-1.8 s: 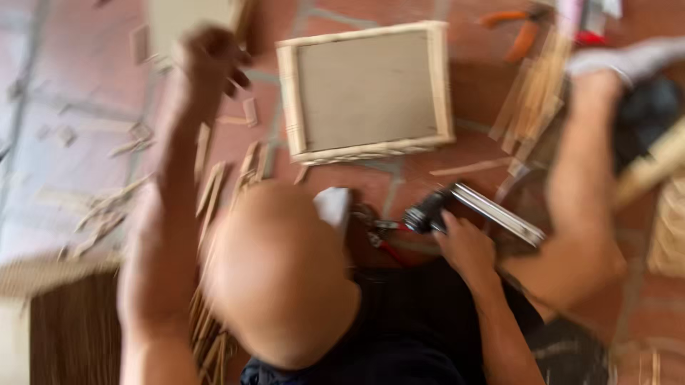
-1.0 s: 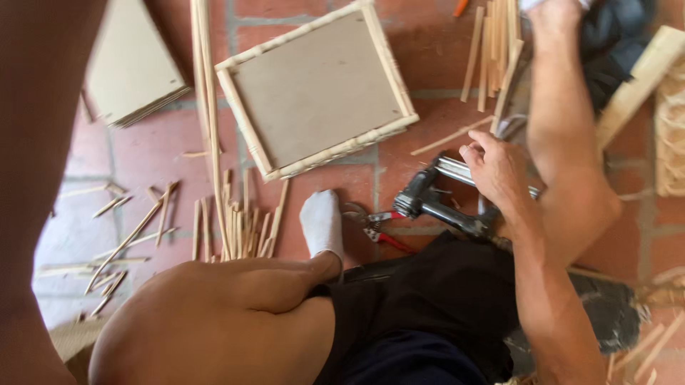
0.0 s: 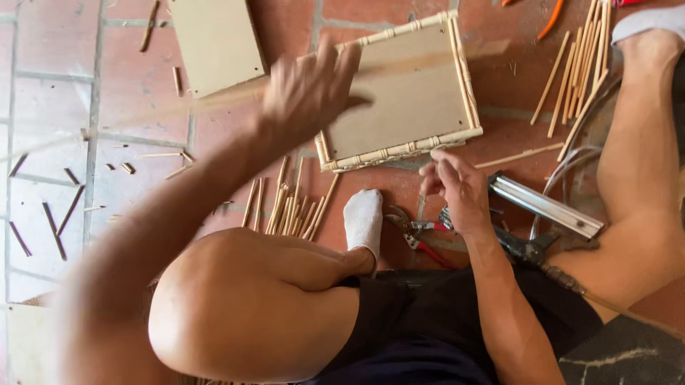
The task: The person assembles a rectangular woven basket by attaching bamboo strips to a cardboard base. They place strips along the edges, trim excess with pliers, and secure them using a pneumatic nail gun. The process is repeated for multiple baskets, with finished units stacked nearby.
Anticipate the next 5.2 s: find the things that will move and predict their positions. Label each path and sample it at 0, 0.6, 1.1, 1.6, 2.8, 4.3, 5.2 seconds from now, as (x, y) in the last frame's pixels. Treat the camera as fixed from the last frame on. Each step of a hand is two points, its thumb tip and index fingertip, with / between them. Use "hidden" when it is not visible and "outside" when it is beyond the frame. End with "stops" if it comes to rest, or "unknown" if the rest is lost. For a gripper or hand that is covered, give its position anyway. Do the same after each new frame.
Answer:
red-handled pruning shears: (417, 233) (417, 233) (417, 233) (417, 233) (482, 156) (498, 95) (498, 95)
pair of long bamboo strips: (257, 94) (308, 174) (282, 134) (303, 164) (305, 166) (317, 166) (297, 155)
left hand: (377, 100)/(362, 43) (353, 177)/(352, 168) (318, 127)/(314, 123) (333, 159)/(330, 155) (336, 161)/(334, 160) (362, 176)/(369, 150) (333, 161)/(328, 143)
right hand: (443, 161)/(431, 149) (450, 157)/(443, 145) (521, 40)/(518, 39) (598, 176)/(592, 173) (467, 166)/(476, 138) (403, 155)/(399, 148) (409, 147)/(412, 136)

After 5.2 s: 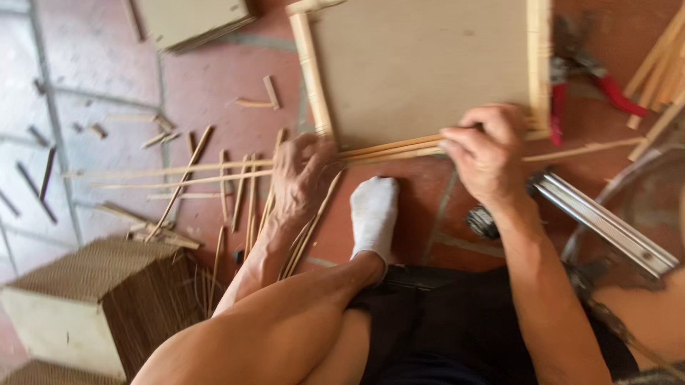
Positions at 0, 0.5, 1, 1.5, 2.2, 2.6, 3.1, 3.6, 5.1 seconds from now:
rectangular woven basket with cardboard base: (423, 64) (423, 64) (423, 64) (423, 64) (423, 64) (423, 64) (423, 64) (423, 64) (399, 118)
red-handled pruning shears: (573, 70) (573, 70) (573, 70) (573, 70) (573, 70) (430, 193) (392, 199) (684, 197) (569, 93)
pair of long bamboo strips: (294, 166) (256, 156) (266, 160) (267, 159) (296, 142) (338, 144) (318, 169) (140, 170) (140, 170)
short cut bamboo strip: hidden hidden hidden hidden hidden hidden hidden (478, 127) (400, 49)
short cut bamboo strip: hidden hidden hidden hidden hidden hidden hidden (502, 130) (488, 204)
left hand: (342, 163)/(336, 145) (332, 159)/(330, 147) (340, 153)/(333, 142) (336, 154)/(329, 146) (321, 138)/(313, 133) (359, 140)/(350, 137) (370, 160)/(360, 157) (277, 130)/(260, 120) (392, 49)/(392, 42)
right hand: (442, 145)/(449, 136) (463, 134)/(470, 127) (462, 132)/(469, 127) (458, 135)/(463, 125) (570, 98)/(582, 76) (418, 224)/(424, 202) (388, 222)/(397, 211) (628, 187)/(646, 173) (522, 168)/(520, 156)

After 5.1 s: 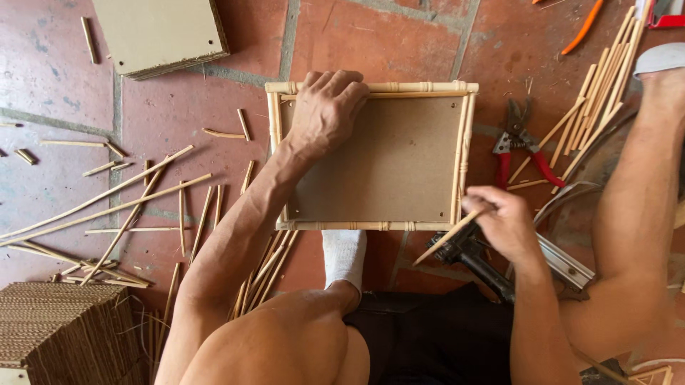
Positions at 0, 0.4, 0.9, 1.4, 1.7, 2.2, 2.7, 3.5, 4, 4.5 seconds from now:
rectangular woven basket with cardboard base: (371, 156) (377, 147) (389, 134) (376, 150) (369, 154) (368, 155) (368, 158) (369, 155) (371, 152) (375, 150)
pneumatic nail gun: (498, 260) (498, 260) (498, 260) (498, 260) (498, 260) (504, 256) (537, 232) (498, 166) (473, 156) (446, 153)
short cut bamboo strip: (369, 96) (371, 88) (379, 77) (375, 93) (374, 97) (373, 93) (372, 94) (371, 94) (375, 92) (380, 91)
short cut bamboo strip: (452, 233) (423, 255) stops
left hand: (362, 96)/(362, 90) (360, 93)/(366, 78) (375, 73)/(384, 62) (412, 99)/(428, 88) (414, 88)/(431, 90) (417, 87)/(431, 91) (413, 95)/(441, 88) (413, 95)/(439, 86) (360, 93)/(393, 88) (376, 81)/(381, 85)
right hand: (469, 197)/(467, 187) (465, 82)/(466, 72) (468, 79)/(473, 65) (467, 92)/(468, 77) (487, 100)/(493, 80) (465, 273)/(484, 238) (517, 239)/(534, 208) (474, 176)/(497, 165) (458, 167)/(475, 151) (447, 159)/(452, 146)

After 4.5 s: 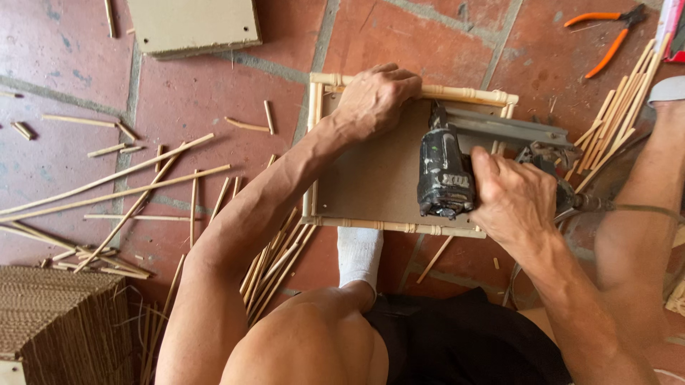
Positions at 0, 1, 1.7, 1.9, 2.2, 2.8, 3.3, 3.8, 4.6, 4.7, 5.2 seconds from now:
rectangular woven basket with cardboard base: (405, 156) (413, 155) (409, 142) (411, 143) (414, 148) (411, 145) (409, 150) (414, 171) (412, 154) (412, 154) (420, 161)
pneumatic nail gun: (479, 166) (445, 155) (400, 147) (394, 152) (383, 151) (400, 169) (515, 289) (498, 283) (506, 275) stops
short cut bamboo strip: (412, 98) (420, 90) (411, 86) (411, 86) (415, 88) (407, 230) stops
short cut bamboo strip: (435, 259) (435, 259) (435, 259) (435, 259) (435, 259) (435, 259) (435, 259) (435, 259) (454, 250) (537, 173) (433, 102)
left hand: (409, 88)/(412, 92) (355, 84)/(357, 77) (339, 64)/(338, 73) (337, 64)/(337, 71) (326, 64)/(338, 79) (329, 68)/(334, 71) (326, 46)/(337, 69) (343, 130)/(348, 107) (329, 171)/(330, 162) (308, 118)/(292, 97) (340, 144)/(311, 86)
right hand: (475, 171)/(482, 158) (433, 167)/(449, 166) (404, 169)/(401, 146) (401, 174)/(392, 142) (389, 164)/(384, 143) (404, 197)/(398, 160) (490, 315)/(509, 274) (462, 302)/(476, 280) (490, 195)/(484, 194) (513, 186)/(515, 182) (400, 101)/(398, 101)

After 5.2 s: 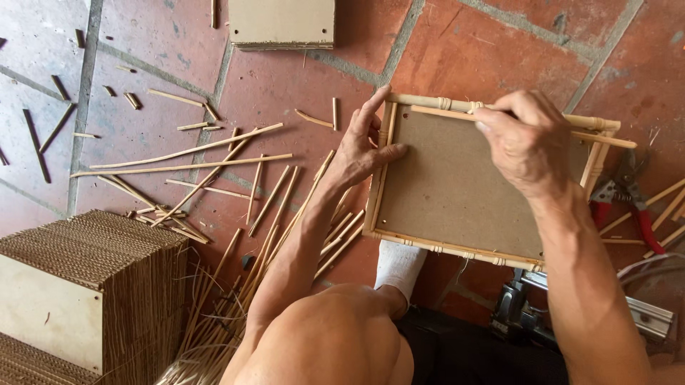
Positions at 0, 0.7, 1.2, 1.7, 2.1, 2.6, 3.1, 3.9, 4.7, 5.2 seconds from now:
rectangular woven basket with cardboard base: (487, 182) (462, 190) (459, 187) (461, 183) (461, 179) (460, 177) (462, 178) (468, 179) (480, 181) (482, 172)
pneumatic nail gun: (557, 312) (557, 312) (557, 312) (557, 312) (571, 324) (662, 277) (622, 219) (600, 216) (564, 202) (535, 192)
short cut bamboo strip: (522, 125) (494, 132) (502, 133) (492, 129) (494, 126) (490, 125) (486, 120) (491, 120) (498, 117) (496, 111)
left hand: (403, 152)/(383, 90) (387, 112)/(390, 105) (505, 132)/(516, 120) (499, 125)/(525, 129) (540, 129)/(533, 126) (533, 131)/(561, 125) (530, 134)/(562, 120) (532, 113)/(556, 97) (467, 112)/(454, 101) (442, 100)/(435, 82)
right hand: (476, 116)/(475, 116) (489, 126)/(504, 108) (519, 126)/(536, 85) (530, 342)/(547, 306) (541, 341)/(545, 305) (614, 274)/(654, 258) (570, 225)/(616, 207) (562, 220)/(595, 201) (551, 213)/(566, 196) (513, 210)/(535, 185)

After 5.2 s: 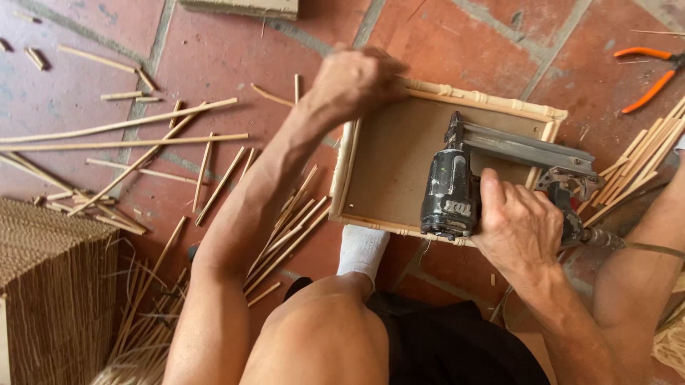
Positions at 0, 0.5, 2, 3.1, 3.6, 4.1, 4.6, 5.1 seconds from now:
rectangular woven basket with cardboard base: (441, 160) (445, 159) (433, 142) (435, 93) (467, 110) (628, 202) (674, 177) outside
pneumatic nail gun: (492, 180) (462, 168) (495, 284) (492, 301) stops
short cut bamboo strip: (460, 102) (465, 101) (453, 83) hidden hidden hidden hidden hidden
left hand: (410, 87)/(404, 68) (389, 75)/(390, 70) (337, 115)/(350, 120) (326, 183)/(332, 177) (382, 196)/(376, 157) (434, 244)/(446, 197) (506, 318)/(522, 249) (438, 244)/(457, 215)
right hand: (469, 196)/(490, 173) (455, 188)/(467, 167) (466, 279)/(479, 255) (492, 223)/(506, 204) (497, 211)/(497, 196) (580, 356)/(617, 330) (509, 304)/(520, 271) outside

